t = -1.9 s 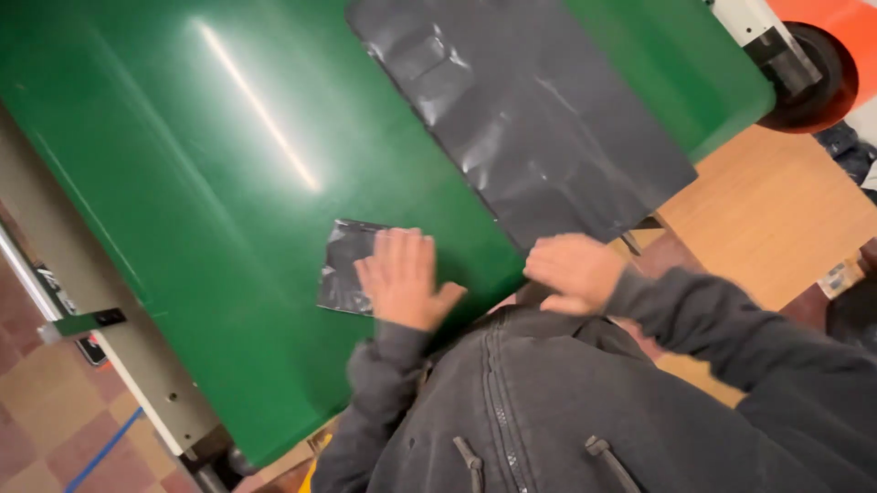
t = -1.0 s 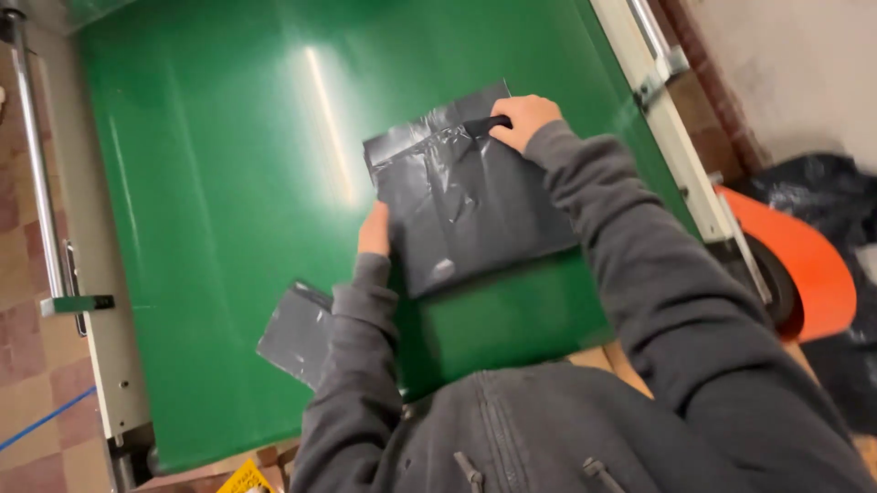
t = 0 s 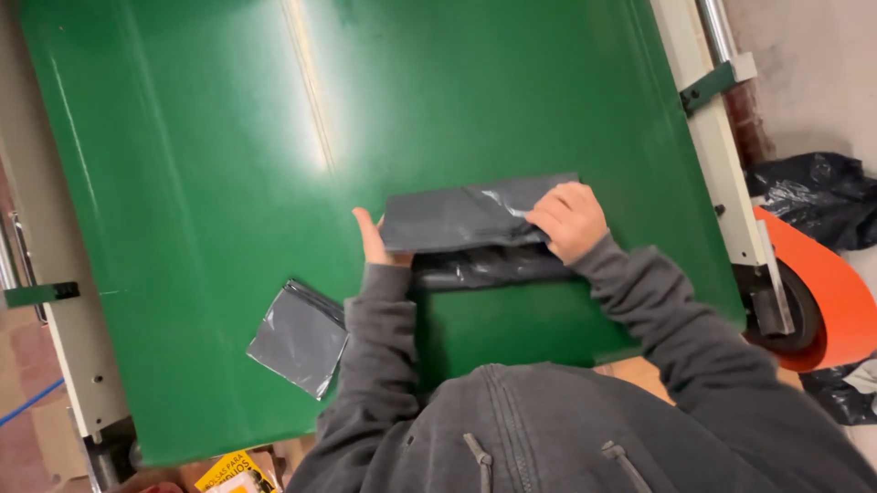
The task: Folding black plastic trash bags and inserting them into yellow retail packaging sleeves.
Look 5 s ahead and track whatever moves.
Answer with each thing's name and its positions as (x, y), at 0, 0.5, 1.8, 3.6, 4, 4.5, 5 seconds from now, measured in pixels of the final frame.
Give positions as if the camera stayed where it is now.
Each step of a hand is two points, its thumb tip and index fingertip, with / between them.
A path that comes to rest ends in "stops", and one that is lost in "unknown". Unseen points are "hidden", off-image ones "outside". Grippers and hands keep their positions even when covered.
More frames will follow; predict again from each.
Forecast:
black plastic trash bag: (480, 230) (482, 257) (526, 277) (615, 263) (482, 441) (478, 418) (436, 428)
yellow printed packaging sleeve: (236, 486) (236, 486) (236, 486) outside (379, 364) (390, 357) (401, 331)
left hand: (357, 203)/(400, 196) (399, 233)/(382, 199) (481, 274)/(482, 286) outside (412, 404)/(408, 399) (430, 395)/(429, 386) (422, 377)/(430, 375)
right hand: (531, 214)/(524, 211) (528, 289)/(521, 280) (552, 291)/(553, 281) (626, 244)/(639, 240) (498, 430)/(497, 412) (502, 411)/(502, 393) (460, 409)/(439, 388)

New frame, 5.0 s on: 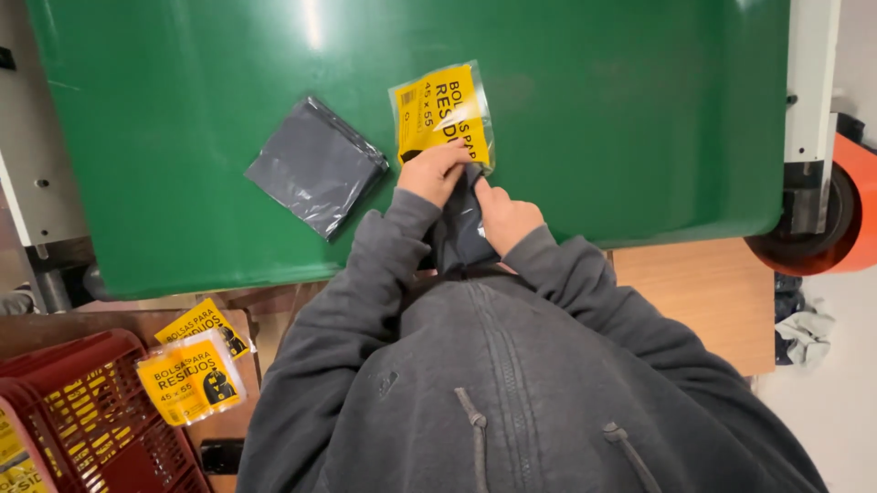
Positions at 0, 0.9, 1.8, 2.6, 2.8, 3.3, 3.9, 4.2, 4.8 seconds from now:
black plastic trash bag: (315, 166) (315, 166) (315, 166) (315, 166) (315, 166) (315, 166) (315, 166) (315, 166) (403, 92)
black plastic trash bag: (463, 222) (465, 221) (456, 228) (477, 214) (478, 213) (486, 249) (235, 304) (116, 475) outside
yellow printed packaging sleeve: (441, 116) (426, 121) (451, 122) (444, 128) (449, 126) (475, 201) (182, 375) outside outside
left hand: (458, 165)/(469, 160) (451, 174)/(444, 169) (412, 173)/(408, 181) (431, 194)/(417, 201) (432, 195)/(420, 205) (437, 276)/(426, 277) outside outside (158, 437)/(166, 426)
right hand: (493, 205)/(478, 175) (485, 175)/(491, 167) (471, 212)/(495, 186) (519, 162)/(512, 160) (524, 162)/(517, 168) (536, 246)/(534, 245) (243, 433)/(241, 434) outside (405, 119)/(420, 104)

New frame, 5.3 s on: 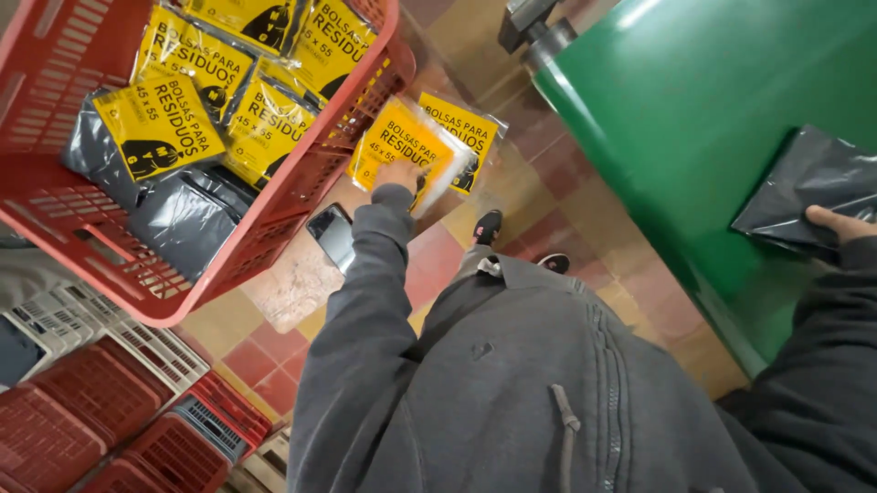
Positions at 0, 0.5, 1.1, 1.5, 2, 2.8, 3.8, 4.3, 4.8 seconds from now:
black plastic trash bag: (811, 194) (796, 271) (790, 285) (829, 307) (740, 281) (762, 280) outside (467, 38) hidden
yellow printed packaging sleeve: (407, 151) (663, 82) (792, 181) (797, 193) (780, 188) (778, 199) (866, 303) (454, 29) outside
left hand: (414, 167)/(414, 172) (690, 143)/(690, 136) (816, 232)/(807, 220) (804, 250)/(807, 228) (798, 243)/(808, 235) (812, 247)/(798, 232) outside (388, 115)/(388, 57) (422, 54)/(416, 40)
right hand: (810, 209)/(810, 215) (841, 297)/(841, 282) (827, 310)/(831, 300) (868, 334)/outside (770, 296)/(797, 269) (801, 256)/(793, 255) outside outside unknown

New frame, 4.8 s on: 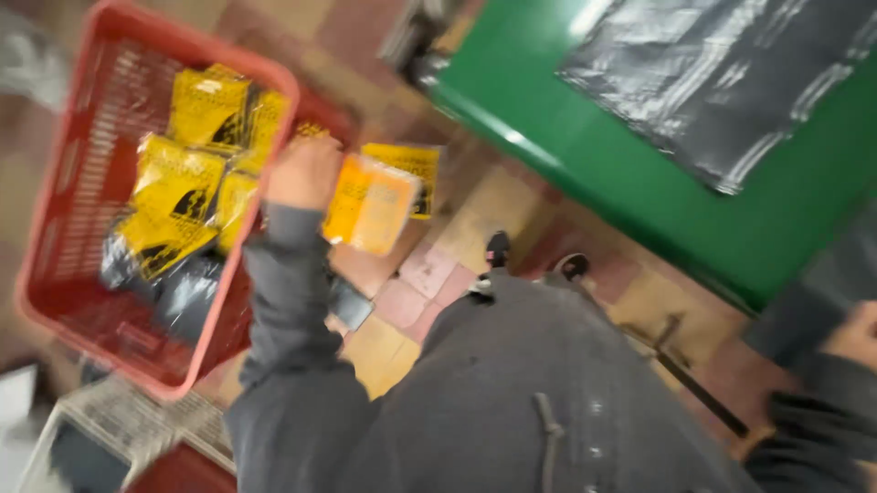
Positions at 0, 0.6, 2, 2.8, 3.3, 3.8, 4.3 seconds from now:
black plastic trash bag: hidden (875, 191) (861, 163) (844, 177) (852, 187) (816, 208) (859, 165)
black plastic trash bag: (719, 68) (719, 68) (719, 68) (719, 68) (719, 68) (719, 68) outside
left hand: (333, 162)/(327, 154) (764, 270)/(790, 272) (815, 79)/(823, 115) (839, 192)/(864, 156) (796, 217)/(782, 210) (836, 175)/(807, 169) (653, 153)/(660, 74)

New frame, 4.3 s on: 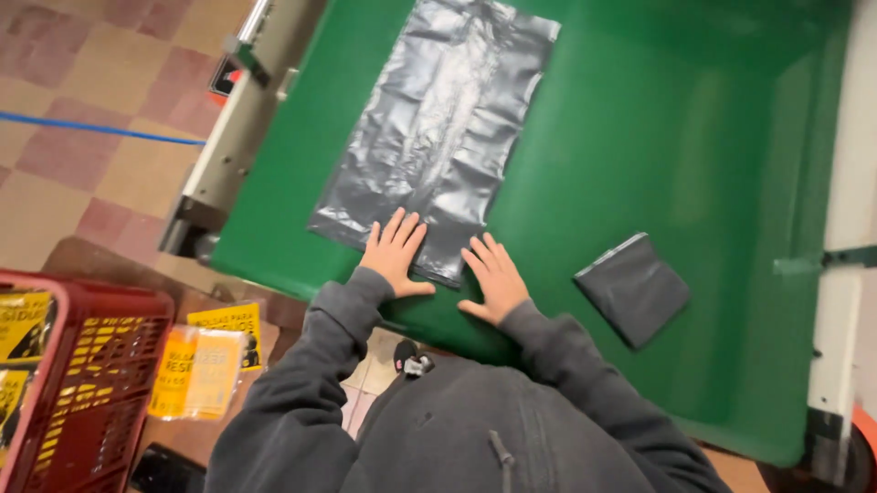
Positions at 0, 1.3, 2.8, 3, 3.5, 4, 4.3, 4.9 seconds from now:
black plastic trash bag: (438, 137) (490, 204) (474, 197) (483, 215) (498, 236) (511, 265) (516, 238) (538, 228)
left hand: (436, 295)/(428, 231) (437, 108)/(431, 110) (421, 202)/(421, 182) (447, 229)/(440, 226) (462, 198)/(452, 197) (460, 232)/(458, 227) (332, 298)/(335, 285) (221, 354)/(225, 349)
right hand: (461, 308)/(467, 254) (539, 126)/(551, 123) (482, 191)/(508, 152) (448, 249)/(447, 215) (521, 244)/(515, 246) (516, 256)/(530, 249) (489, 242)/(484, 230) (510, 240)/(514, 233)

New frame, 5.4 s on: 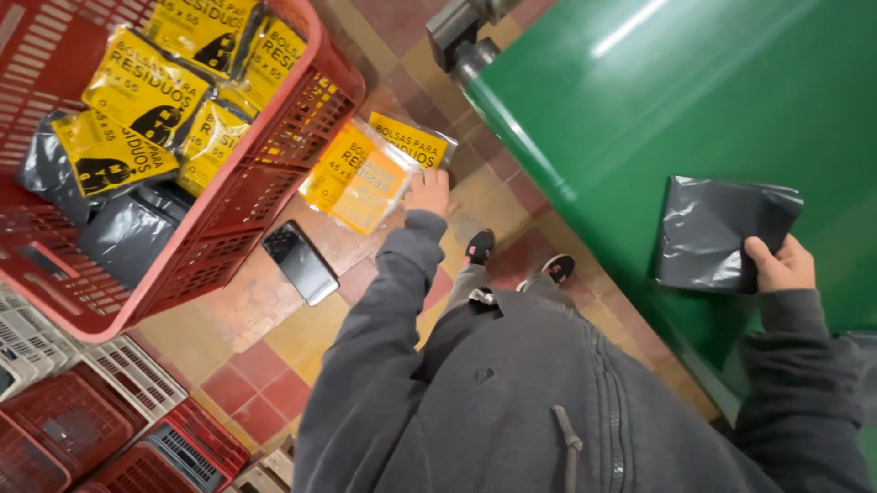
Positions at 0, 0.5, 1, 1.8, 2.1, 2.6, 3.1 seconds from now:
black plastic trash bag: (724, 236) (710, 250) (695, 276) (686, 239) (656, 231) (702, 208) (678, 235)
yellow printed packaging sleeve: (414, 148) (404, 111) (678, 132) (714, 142) (713, 137) (728, 135) (696, 168)
left hand: (446, 195)/(438, 175) (423, 148)/(421, 142) (680, 199)/(679, 182) (708, 208)/(710, 188) (719, 194)/(724, 192) (754, 217)/(753, 207) outside
right hand: (755, 243)/(756, 234) (742, 267)/(746, 252) (725, 286)/(733, 274) (705, 251)/(715, 242) (672, 232)/(680, 219) (709, 219)/(708, 212) (751, 219)/(740, 214)

